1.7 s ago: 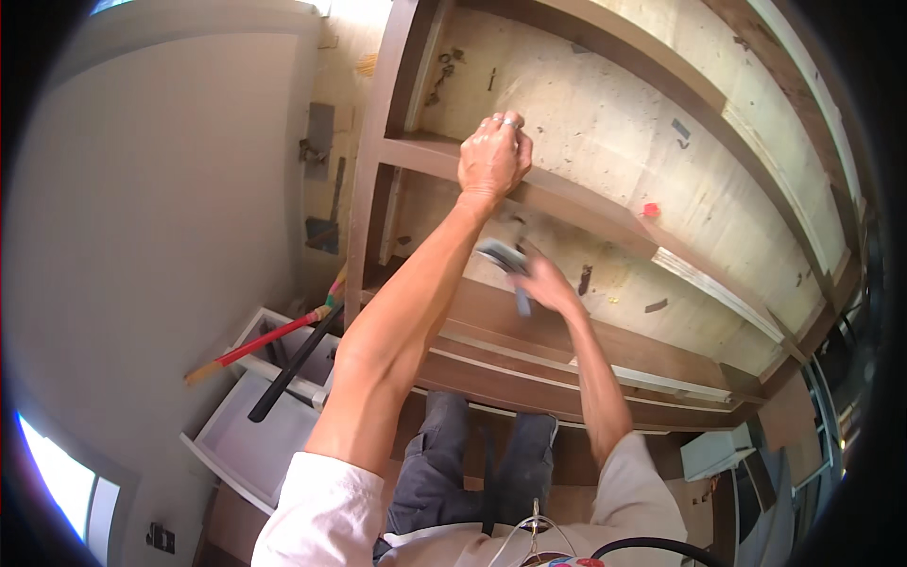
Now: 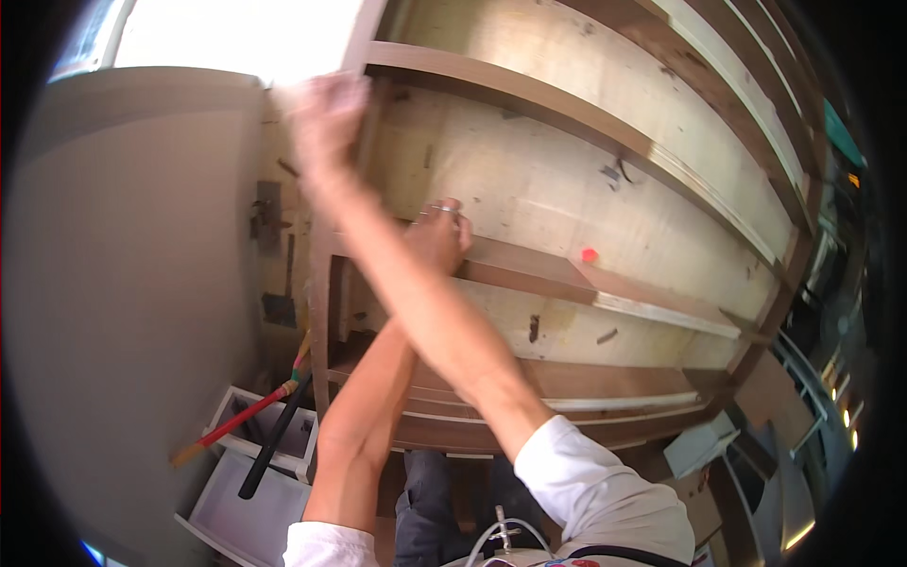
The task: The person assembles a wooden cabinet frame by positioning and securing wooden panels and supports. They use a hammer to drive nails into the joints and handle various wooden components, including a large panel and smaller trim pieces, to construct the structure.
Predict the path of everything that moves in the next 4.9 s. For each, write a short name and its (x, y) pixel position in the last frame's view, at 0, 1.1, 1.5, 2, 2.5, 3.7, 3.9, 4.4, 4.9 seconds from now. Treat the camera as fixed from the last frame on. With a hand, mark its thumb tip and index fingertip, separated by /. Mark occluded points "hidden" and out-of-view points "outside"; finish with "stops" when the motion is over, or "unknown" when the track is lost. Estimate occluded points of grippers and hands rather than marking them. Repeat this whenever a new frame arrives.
small red cap: (588, 255) (598, 259) (651, 224) (302, 227) hidden hidden hidden hidden hidden
small gray laminate scraps: (612, 174) hidden hidden (574, 237) (569, 225) (547, 383) (456, 397) hidden hidden
dark brown laminate scrap: (534, 329) (534, 329) (534, 329) (534, 329) (534, 329) (563, 387) (464, 394) hidden hidden
left hand: (437, 213)/(440, 206) (446, 217)/(441, 207) (449, 214)/(448, 207) (452, 214)/(447, 205) (456, 206)/(449, 199) (441, 195)/(433, 176) (435, 277)/(426, 244) (368, 432)/(368, 423) (426, 509)/(420, 493)
right hand: (282, 92)/(296, 86) (582, 238)/(583, 233) (586, 202)/(587, 202) (579, 225)/(585, 218) (579, 228)/(584, 223) (554, 383)/(551, 382) (452, 412)/(461, 395) (516, 455)/(517, 452) (565, 469)/(566, 464)

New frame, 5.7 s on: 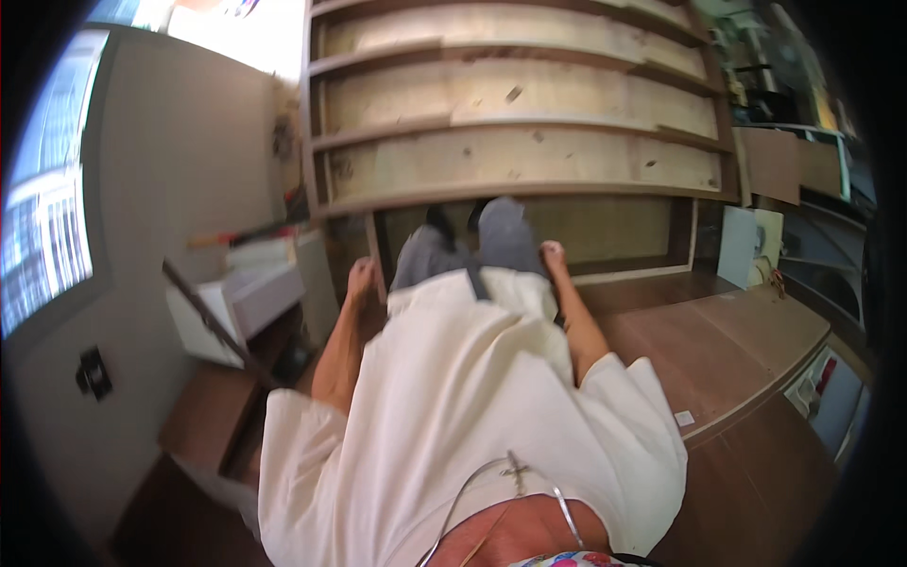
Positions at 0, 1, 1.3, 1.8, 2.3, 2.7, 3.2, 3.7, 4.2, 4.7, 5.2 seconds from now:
clump of dark wood shavings: (342, 166) (342, 166) (349, 167) (357, 161) (374, 162) (281, 148) hidden hidden hidden hidden hidden
small dark wood chip: (466, 152) (466, 152) (476, 146) (518, 146) (555, 148) (316, 138) hidden hidden hidden hidden hidden
left hand: (378, 256)/(380, 255) (379, 186)/(377, 187) (362, 174)/(347, 170) (365, 169)/(356, 165) (389, 164)/(382, 166) (286, 165)/(291, 169) (243, 199)/(242, 199) (226, 190)/(223, 189) (193, 191)/(195, 189) (190, 89)/(194, 88) (214, 54)/(220, 51)
right hand: (548, 242)/(547, 243) (534, 158)/(537, 156) (484, 155)/(488, 148) (553, 151)/(558, 148) (556, 157)/(560, 158) (340, 138)/(345, 130) (452, 101)/(455, 101) (511, 176)/(515, 177) outside (135, 50)/(138, 33) (140, 46)/(137, 33)

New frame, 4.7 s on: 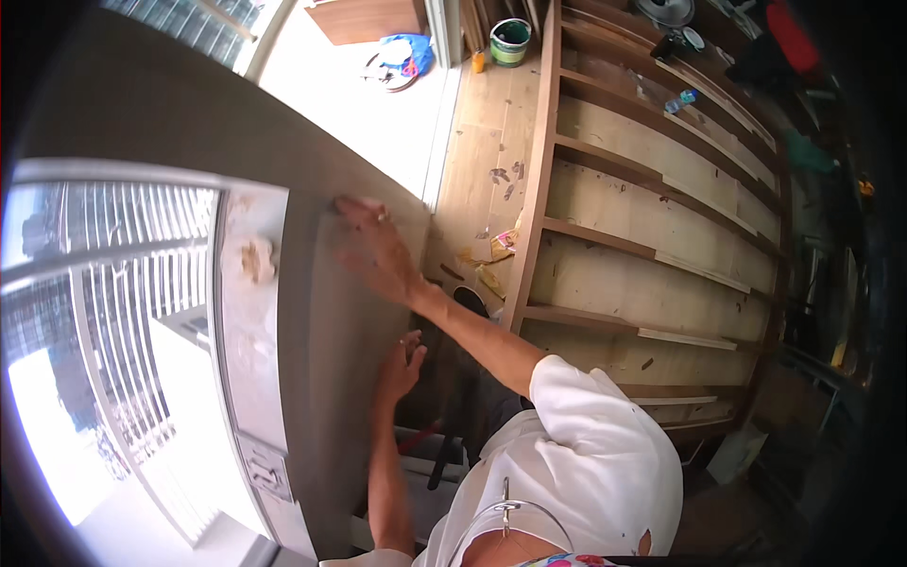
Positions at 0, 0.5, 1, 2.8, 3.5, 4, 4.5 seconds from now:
black drinking flask: (663, 47) (663, 47) (663, 47) (670, 51) outside hidden hidden
left hand: (423, 352)/(418, 338) (451, 290)/(450, 275) (481, 154)/(479, 149) outside/(576, 0) stops
right hand: (340, 253)/(344, 201) (360, 261)/(345, 204) (523, 137)/(534, 123) (673, 40)/(691, 47) outside unknown

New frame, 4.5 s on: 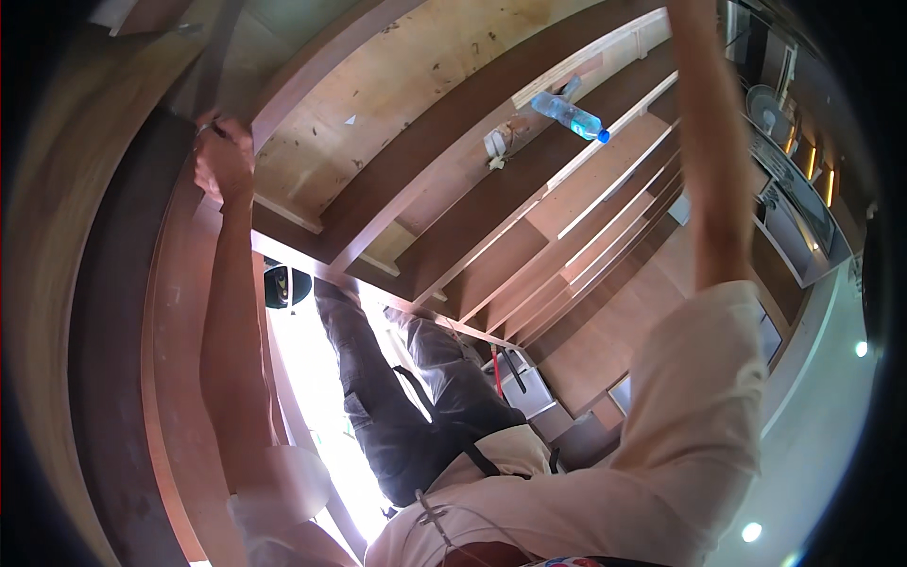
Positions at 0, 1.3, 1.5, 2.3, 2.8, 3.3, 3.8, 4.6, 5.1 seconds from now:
wooden panel with a saw and scraps on it: (475, 167) (475, 167) (475, 167) (450, 155) (505, 142) (670, 182) (721, 34) outside outside
long brown wooden strip: (604, 75) (604, 75) (604, 75) (604, 75) (604, 75) (604, 75) (604, 75) (604, 75) (566, 83)
left hand: (221, 121)/(216, 118) (220, 121)/(213, 116) (221, 120)/(218, 115) (201, 125)/(197, 119) (195, 130)/(191, 127) (217, 125)/(214, 122) (214, 128)/(211, 126) (199, 139)/(197, 137) (223, 113)/(222, 113)

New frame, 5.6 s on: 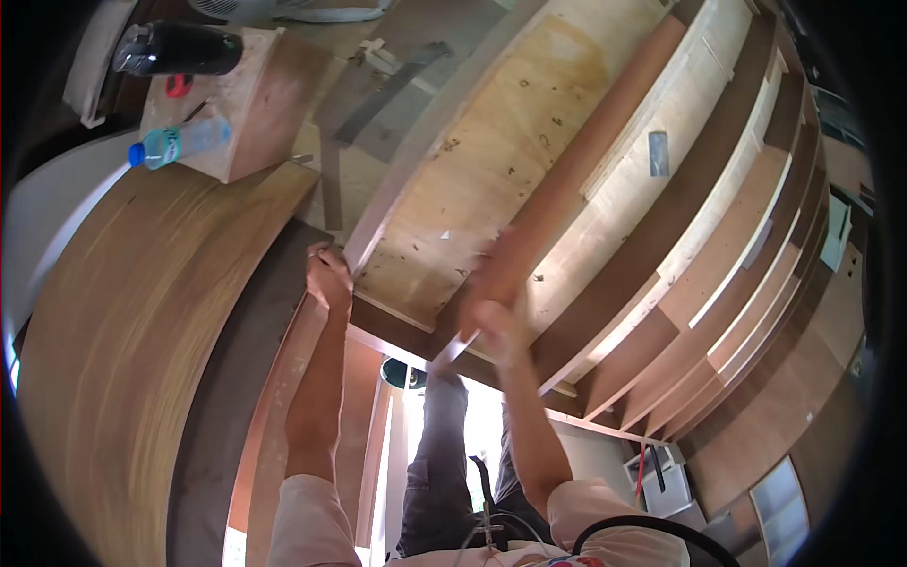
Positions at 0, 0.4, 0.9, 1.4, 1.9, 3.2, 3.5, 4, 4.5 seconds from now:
long brown wooden strip: (574, 177) (375, 109) hidden hidden hidden hidden hidden hidden hidden
left hand: (321, 254)/(321, 248) (325, 246)/(330, 244) (316, 256)/(320, 252) (303, 228)/(297, 232) (332, 269)/(317, 262) (453, 451)/(445, 435) (470, 453)/(468, 442) (567, 453)/(562, 443) (606, 431)/(599, 416)
right hand: (480, 301)/(508, 229) (317, 125)/(374, 121) (533, 279)/(548, 266) (512, 267)/(511, 254) (544, 452)/(555, 441) (556, 461)/(557, 453) (555, 450)/(557, 444) (594, 467)/(593, 466) (567, 466)/(567, 462)

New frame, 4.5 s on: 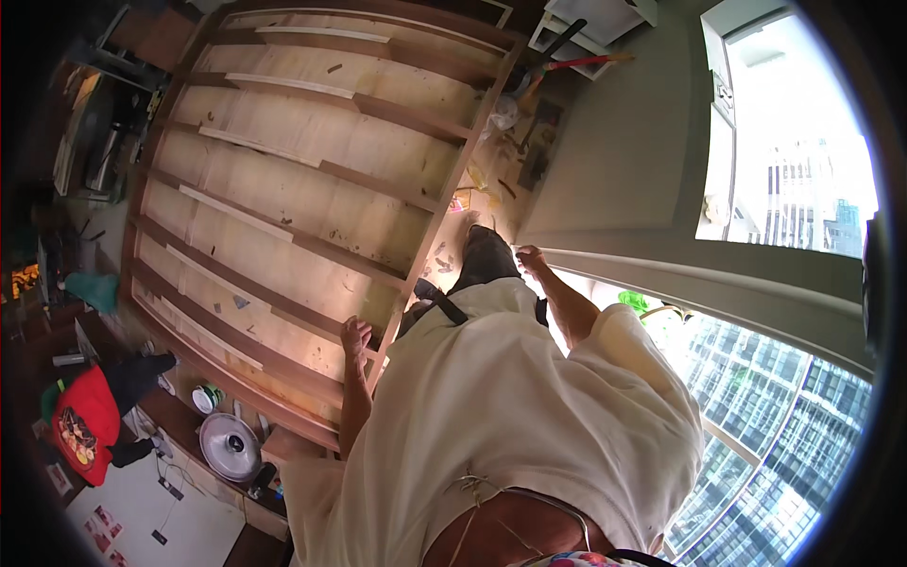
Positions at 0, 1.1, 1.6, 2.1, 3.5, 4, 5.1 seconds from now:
left hand: (355, 318)/(356, 316) (424, 217)/(422, 221) (440, 168)/(439, 172) (454, 171)/(455, 174) outside outside outside
right hand: (515, 252)/(516, 246) (547, 165)/(546, 166) (557, 156)/(556, 158) (553, 26)/(551, 24) outside outside outside

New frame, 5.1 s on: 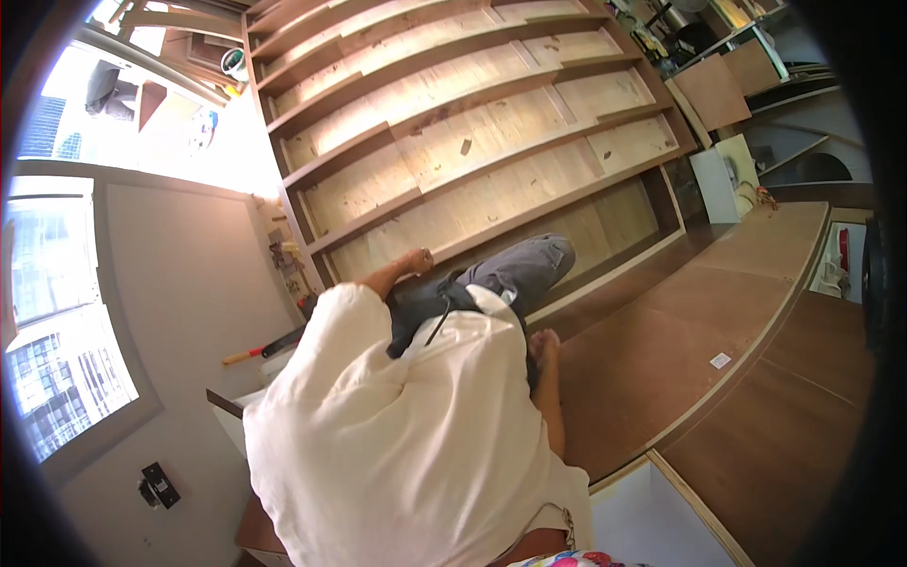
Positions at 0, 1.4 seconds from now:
left hand: (432, 266)/(430, 265) (587, 184)/(581, 187)
right hand: (546, 332)/(543, 335) (685, 232)/(682, 234)

